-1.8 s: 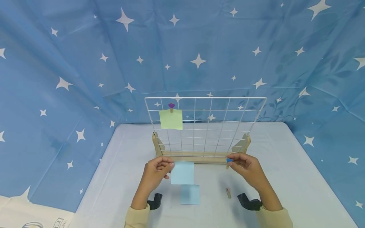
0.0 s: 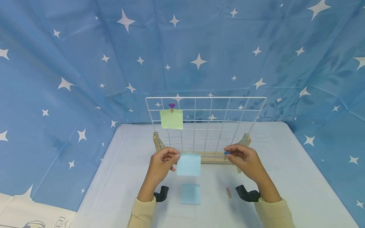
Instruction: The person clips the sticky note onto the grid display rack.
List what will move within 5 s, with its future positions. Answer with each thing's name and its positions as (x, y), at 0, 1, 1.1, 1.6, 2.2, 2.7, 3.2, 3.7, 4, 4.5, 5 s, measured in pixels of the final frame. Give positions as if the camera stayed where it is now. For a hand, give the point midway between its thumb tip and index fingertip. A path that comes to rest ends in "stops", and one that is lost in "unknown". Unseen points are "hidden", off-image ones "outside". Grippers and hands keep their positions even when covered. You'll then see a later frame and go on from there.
light blue sticky note: (189, 165) (193, 158) (193, 158) (193, 156) (195, 153) (196, 149) (198, 147) (199, 145) (199, 143) (200, 141) (200, 138)
wooden clip with blue heart: (226, 155) (224, 149) (224, 148) (223, 147) (222, 144) (222, 140) (222, 137) (220, 132) (219, 131) (219, 128) (218, 126)
left hand: (183, 156) (186, 150) (186, 149) (186, 148) (188, 144) (190, 141) (192, 139) (193, 137) (193, 136) (193, 133) (194, 130)
right hand: (229, 155) (227, 148) (227, 147) (227, 146) (226, 143) (226, 139) (226, 136) (225, 130) (223, 129) (223, 126) (222, 123)

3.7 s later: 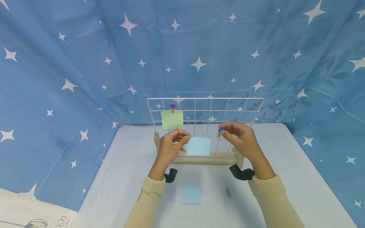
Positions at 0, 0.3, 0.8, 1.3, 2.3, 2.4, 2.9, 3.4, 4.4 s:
light blue sticky note: (199, 145) (199, 143) (200, 141) (200, 138) (200, 134) (201, 134) (201, 132) (200, 128) (201, 123)
wooden clip with blue heart: (220, 132) (219, 131) (219, 128) (218, 126) (215, 121) (215, 120) (216, 118) (213, 116) (212, 113)
left hand: (193, 137) (193, 136) (194, 133) (194, 130) (195, 126) (195, 126) (194, 123) (195, 120) (194, 115)
right hand: (224, 130) (223, 130) (222, 127) (222, 124) (219, 119) (219, 118) (219, 115) (218, 114) (217, 111)

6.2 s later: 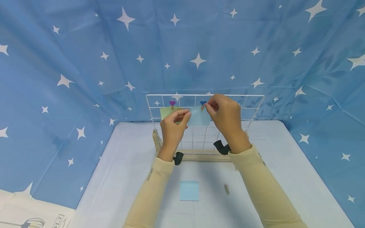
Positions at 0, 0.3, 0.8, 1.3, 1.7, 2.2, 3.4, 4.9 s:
left hand: (193, 112) (190, 115) (191, 123) (191, 130) (189, 135) (189, 137) (188, 146) (187, 161)
right hand: (211, 104) (213, 107) (215, 115) (219, 124) (222, 129) (224, 135) (230, 145) (233, 159)

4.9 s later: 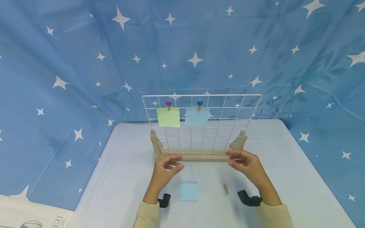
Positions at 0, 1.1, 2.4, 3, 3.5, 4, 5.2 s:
left hand: (185, 162) (186, 169) (186, 175) (186, 177) (183, 179) (183, 182) (185, 179)
right hand: (231, 159) (231, 165) (230, 173) (229, 178) (228, 182) (226, 184) (232, 177)

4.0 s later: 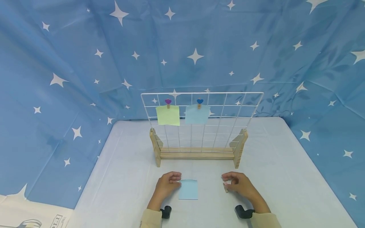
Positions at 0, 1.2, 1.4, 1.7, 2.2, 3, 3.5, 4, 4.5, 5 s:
light blue sticky note: (188, 189) (189, 189) (191, 186) (193, 184) (193, 178) (194, 174) (197, 170) (199, 166) (202, 164) (204, 162)
wooden clip with pink heart: (225, 187) (229, 182) (231, 178) (232, 174) (235, 169) (239, 163) (241, 160) (242, 156) (244, 153) (244, 151)
left hand: (183, 181) (185, 178) (186, 175) (187, 176) (187, 169) (189, 164) (191, 161) (193, 157) (196, 154) (197, 153)
right hand: (226, 183) (232, 176) (234, 172) (235, 172) (238, 167) (242, 160) (243, 157) (244, 154) (245, 151) (246, 150)

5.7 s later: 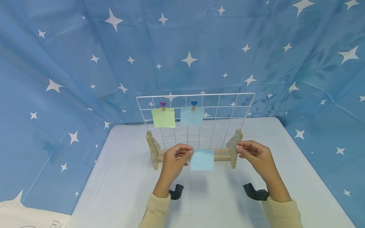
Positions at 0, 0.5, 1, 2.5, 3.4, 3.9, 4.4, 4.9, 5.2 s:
light blue sticky note: (202, 160) (205, 158) (206, 156) (210, 150) (213, 147) (214, 146) (215, 144) (217, 142) (218, 141)
wooden clip with pink heart: (239, 149) (240, 148) (240, 146) (237, 137) (237, 131) (235, 129) (236, 127) (236, 124) (237, 123)
left hand: (196, 151) (198, 149) (200, 147) (204, 142) (207, 139) (208, 138) (209, 135) (211, 133) (213, 132)

